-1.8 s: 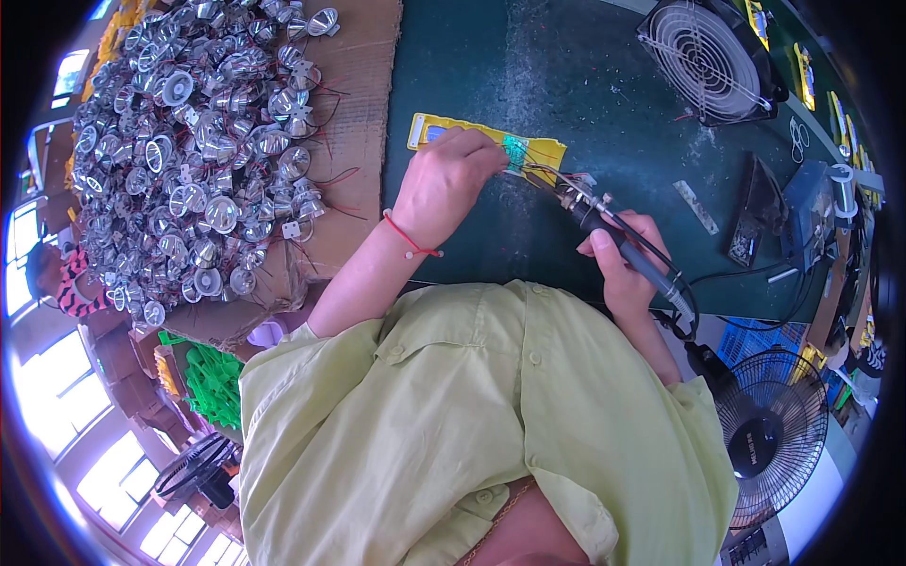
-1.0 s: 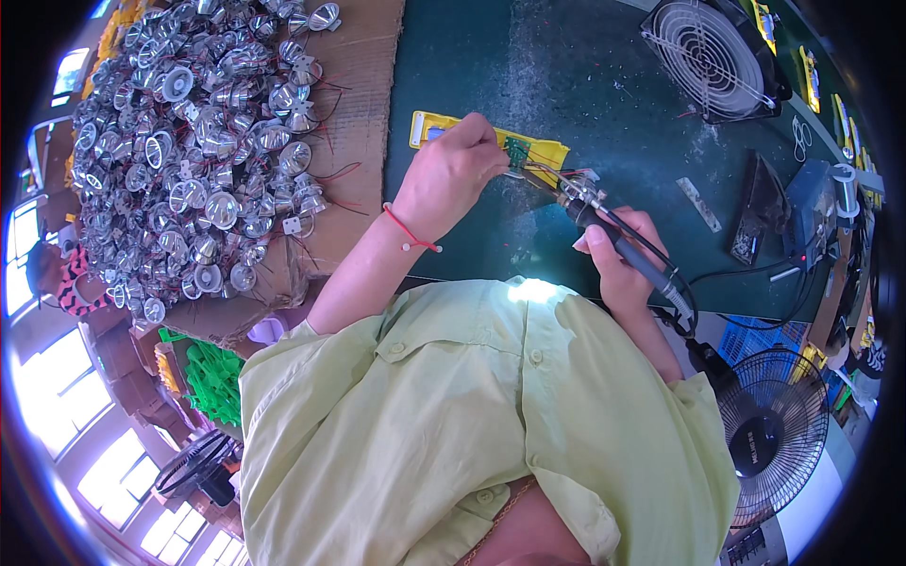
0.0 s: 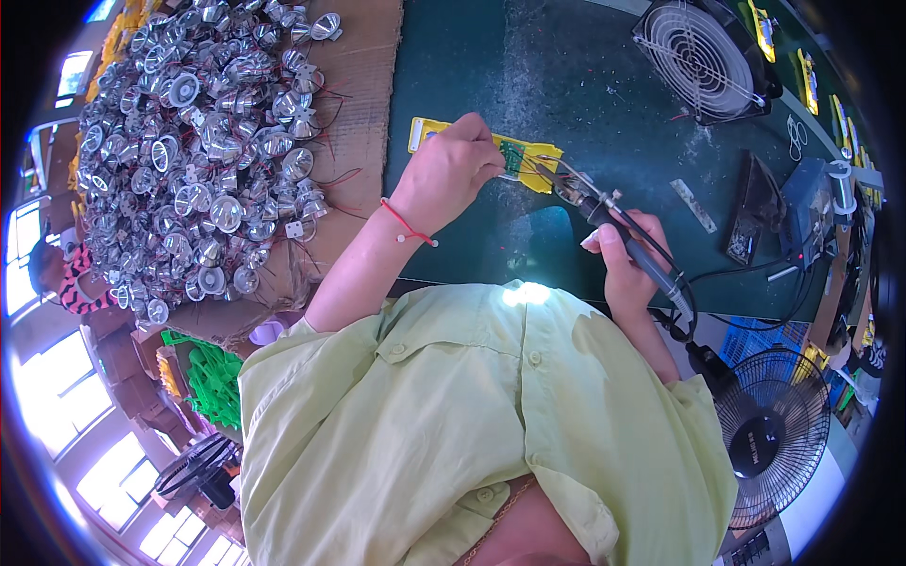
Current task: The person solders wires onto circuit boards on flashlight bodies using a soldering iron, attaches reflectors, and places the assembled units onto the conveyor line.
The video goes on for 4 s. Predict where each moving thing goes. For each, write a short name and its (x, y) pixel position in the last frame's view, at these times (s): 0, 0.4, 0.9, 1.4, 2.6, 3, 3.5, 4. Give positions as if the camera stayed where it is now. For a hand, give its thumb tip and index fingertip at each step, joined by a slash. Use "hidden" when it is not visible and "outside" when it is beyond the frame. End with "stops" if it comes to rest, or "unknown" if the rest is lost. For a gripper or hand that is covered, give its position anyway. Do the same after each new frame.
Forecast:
soldering iron: (633, 248) (665, 234) (662, 216) (660, 216) (587, 239) (584, 230) (602, 235) (602, 239)
yellow flashlight body: (488, 153) (493, 141) outside outside outside outside outside hidden
yellow flashlight body: hidden hidden outside outside (489, 131) stops
silver reflector with wires: (572, 188) (576, 186) outside outside hidden hidden hidden hidden
left hand: (497, 171)/(499, 165) (457, 157)/(480, 122) outside (484, 9)/outside (461, 166)/(453, 165) (468, 164)/(456, 168) (466, 163)/(455, 170) (466, 176)/(463, 167)
right hand: (600, 231)/(615, 218) (641, 215)/(651, 204) (644, 203)/(654, 197) (638, 200)/(645, 195) (550, 226)/(566, 207) (549, 214)/(561, 201) (573, 221)/(585, 207) (572, 224)/(584, 209)

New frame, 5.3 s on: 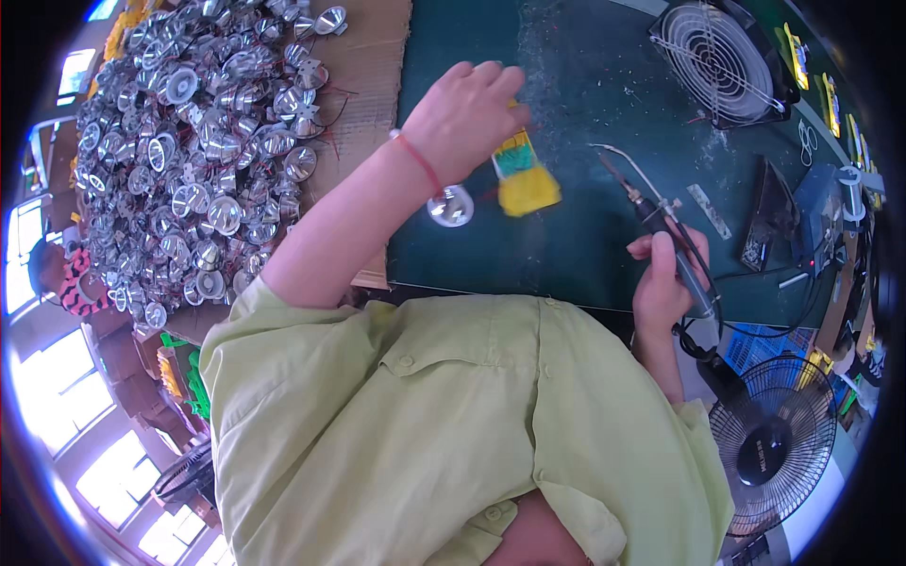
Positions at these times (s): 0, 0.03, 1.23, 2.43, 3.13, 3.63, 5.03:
soldering iron: (674, 252) (679, 252) (636, 242) (651, 249) (643, 245) (642, 243) (677, 227)
silver reflector with wires: (450, 207) (469, 201) (528, 228) stops
left hand: (488, 132)/(524, 110) (486, 136)/(521, 110) (504, 164)/(499, 159) (491, 162)/(497, 149) (505, 177)/(503, 168) (506, 179)/(504, 170) outside
right hand: (658, 234)/(666, 222) (664, 236)/(673, 223) (602, 224)/(614, 211) (624, 233)/(632, 218) (613, 231)/(624, 217) (610, 228)/(621, 216) (650, 204)/(657, 200)

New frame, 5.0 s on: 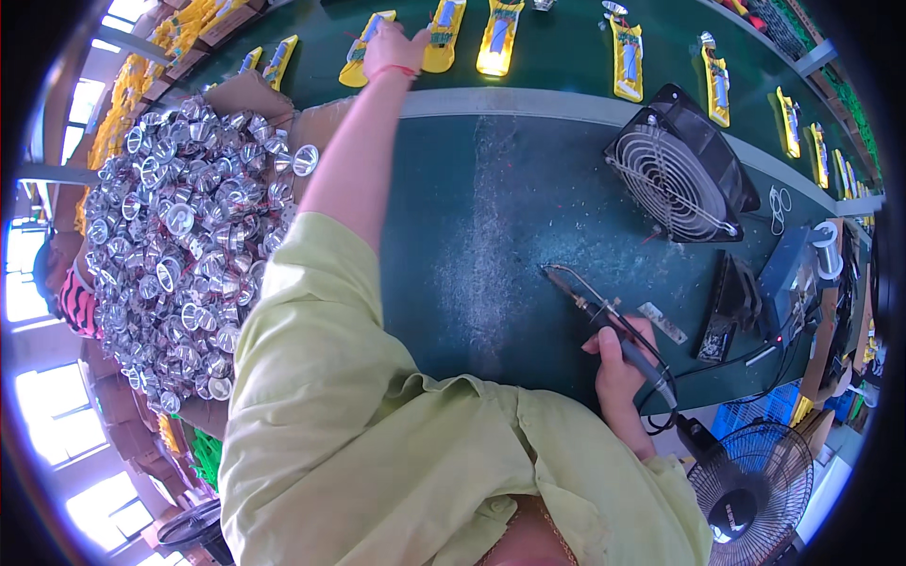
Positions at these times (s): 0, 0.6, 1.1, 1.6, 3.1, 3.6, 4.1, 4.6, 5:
soldering iron: (628, 348) (624, 341) (614, 374) (560, 384) (559, 366) (610, 369) (641, 375) (590, 383) (575, 387)
yellow flashlight body: (444, 31) (444, 31) (444, 31) (444, 31) (444, 31) (444, 31) (470, 286) (463, 301) (463, 301)
silver reflector with wires: (334, 352) (334, 352) (344, 337) hidden (434, 356) (429, 350) (551, 301) (539, 336) (539, 336)
left hand: (420, 33)/(405, 27) (430, 325)/(420, 323) (332, 312)/(332, 310) (438, 313)/(433, 309) (454, 312)/(449, 313) (437, 303)/(435, 294) (442, 308)/(460, 278) (465, 316)/(470, 307) (462, 314)/(468, 306)
right hand: (603, 330)/(611, 323) (610, 329)/(615, 319) (597, 363)/(605, 346) (530, 373)/(543, 358) (528, 353)/(537, 339) (596, 357)/(604, 341) (629, 363)/(635, 347) (572, 378)/(581, 363) (548, 378)/(560, 362)

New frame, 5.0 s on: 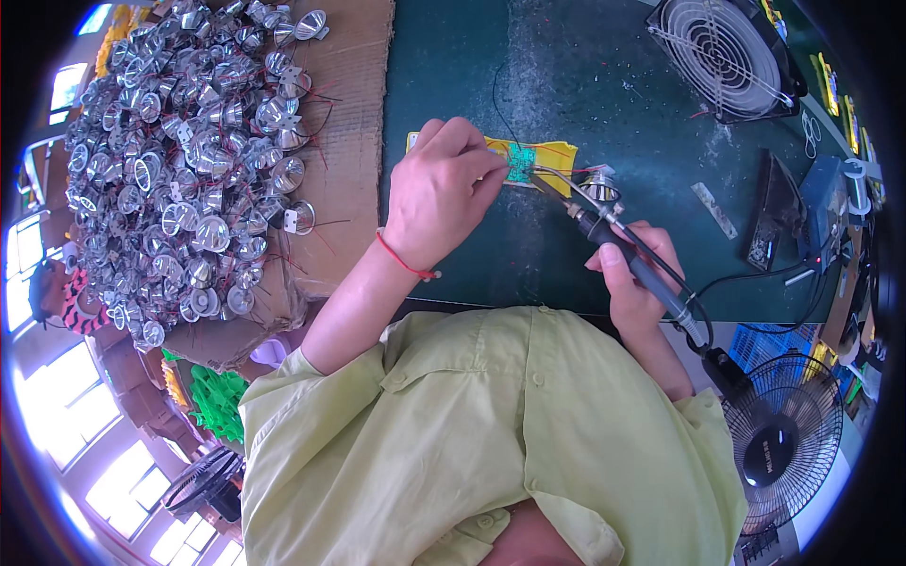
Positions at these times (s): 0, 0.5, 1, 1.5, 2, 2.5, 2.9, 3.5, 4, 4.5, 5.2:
soldering iron: (634, 263) (630, 260) (652, 266) (651, 264) (641, 260) (633, 259) (632, 259) (661, 263) (698, 243) (677, 230) (676, 228)
yellow flashlight body: (495, 158) (495, 158) (495, 158) (495, 158) (495, 158) (495, 158) (495, 158) (494, 158) (436, 39) outside hidden
silver reflector with wires: (600, 185) (600, 185) (600, 185) (600, 185) (600, 185) (600, 185) (600, 185) (600, 185) (534, 28) outside hidden
left hand: (495, 172)/(502, 161) (497, 169)/(494, 161) (491, 165)/(489, 158) (467, 176)/(467, 155) (495, 167)/(493, 158) (493, 174)/(496, 165) (496, 172)/(497, 164) (489, 170)/(493, 159) (402, 90)/(396, 52) outside (332, 140)/(318, 124)
right hand: (602, 250)/(614, 232) (596, 240)/(608, 227) (627, 251)/(637, 237) (624, 250)/(636, 233) (613, 245)/(624, 231) (598, 239)/(611, 224) (601, 240)/(612, 227) (636, 246)/(646, 233) (680, 225)/(688, 216) (651, 202)/(660, 199) (658, 210)/(664, 199)

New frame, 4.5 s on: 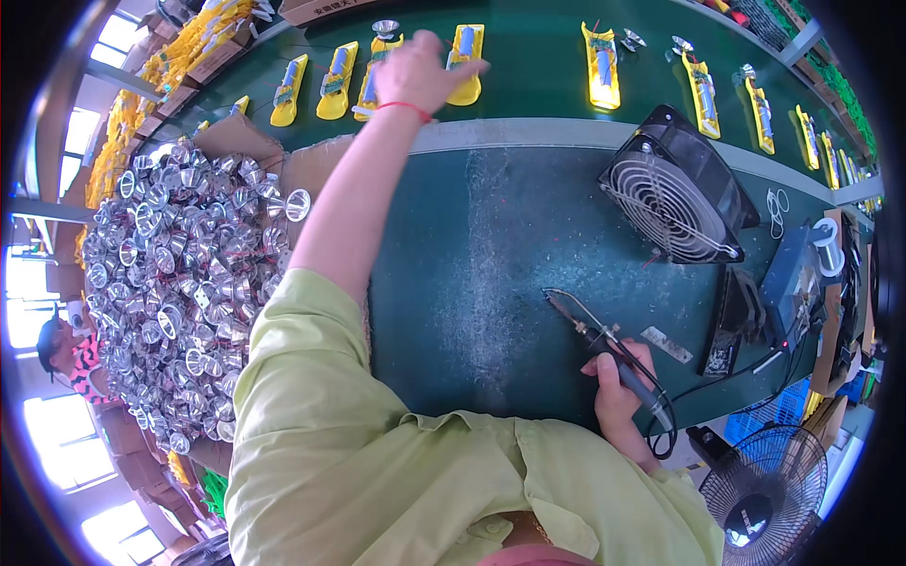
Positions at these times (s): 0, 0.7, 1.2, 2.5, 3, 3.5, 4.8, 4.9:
soldering iron: (626, 374) (622, 376) (602, 410) (570, 386) (574, 397) (554, 393) (628, 392) (625, 394)
yellow flashlight body: (464, 62) (464, 62) (464, 62) (464, 62) (464, 62) (464, 62) (466, 313) (466, 315)
silver reflector with wires: hidden (273, 301) (335, 294) (408, 344) (393, 355) (416, 347) (531, 373) (529, 376)
left hand: (472, 70)/(431, 48) (328, 326)/(315, 314) (322, 300)/(322, 299) (434, 328)/(424, 326) (409, 363)/(413, 353) (444, 337)/(436, 332) (460, 355)/(459, 337) (460, 352)/(459, 336)
right hand: (602, 354)/(612, 347) (605, 365)/(612, 351) (578, 399)/(588, 384) (540, 374)/(551, 359) (545, 388)/(558, 371) (518, 379)/(532, 367) (614, 385)/(624, 366) (609, 388)/(620, 368)

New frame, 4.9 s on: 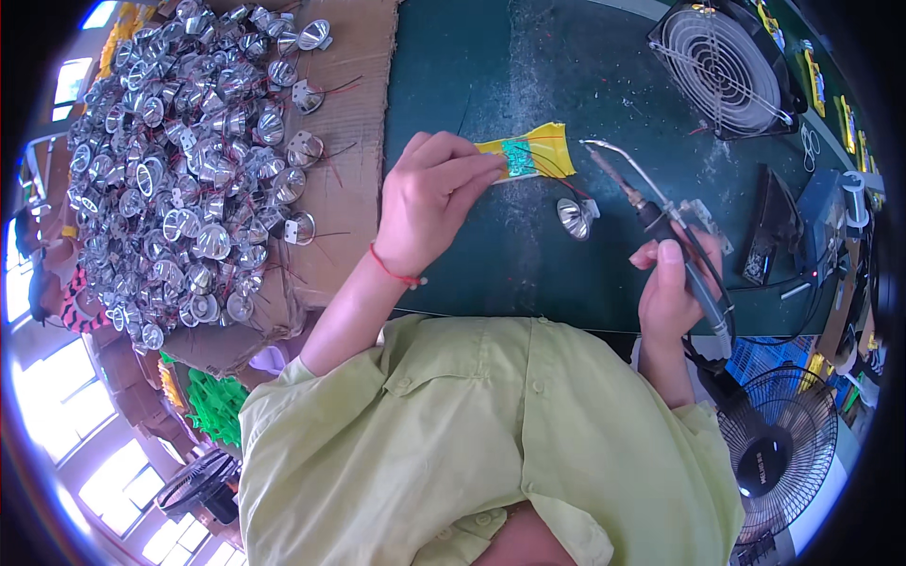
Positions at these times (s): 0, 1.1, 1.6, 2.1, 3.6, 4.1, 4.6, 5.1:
soldering iron: (681, 258) (640, 245) (667, 256) (686, 243) (660, 241) (660, 243) (671, 226) (667, 271)
yellow flashlight body: (497, 158) (491, 160) (491, 158) (524, 24) outside stops
yellow flashlight body: hidden hidden hidden outside outside outside (496, 130) (496, 130)
silver reflector with wires: (576, 216) (572, 216) (572, 216) (570, 49) outside stops
left hand: (493, 186)/(495, 164) (502, 179)/(495, 175) (494, 174)/(485, 161) (506, 71)/(479, 43) outside outside (400, 155)/(391, 150) (367, 100)/(361, 98)
right hand: (665, 245)/(674, 228) (607, 231)/(619, 218) (645, 236)/(653, 223) (670, 223)/(676, 214) (627, 224)/(643, 213) (629, 224)/(642, 214) (652, 209)/(659, 199) (643, 247)/(651, 235)

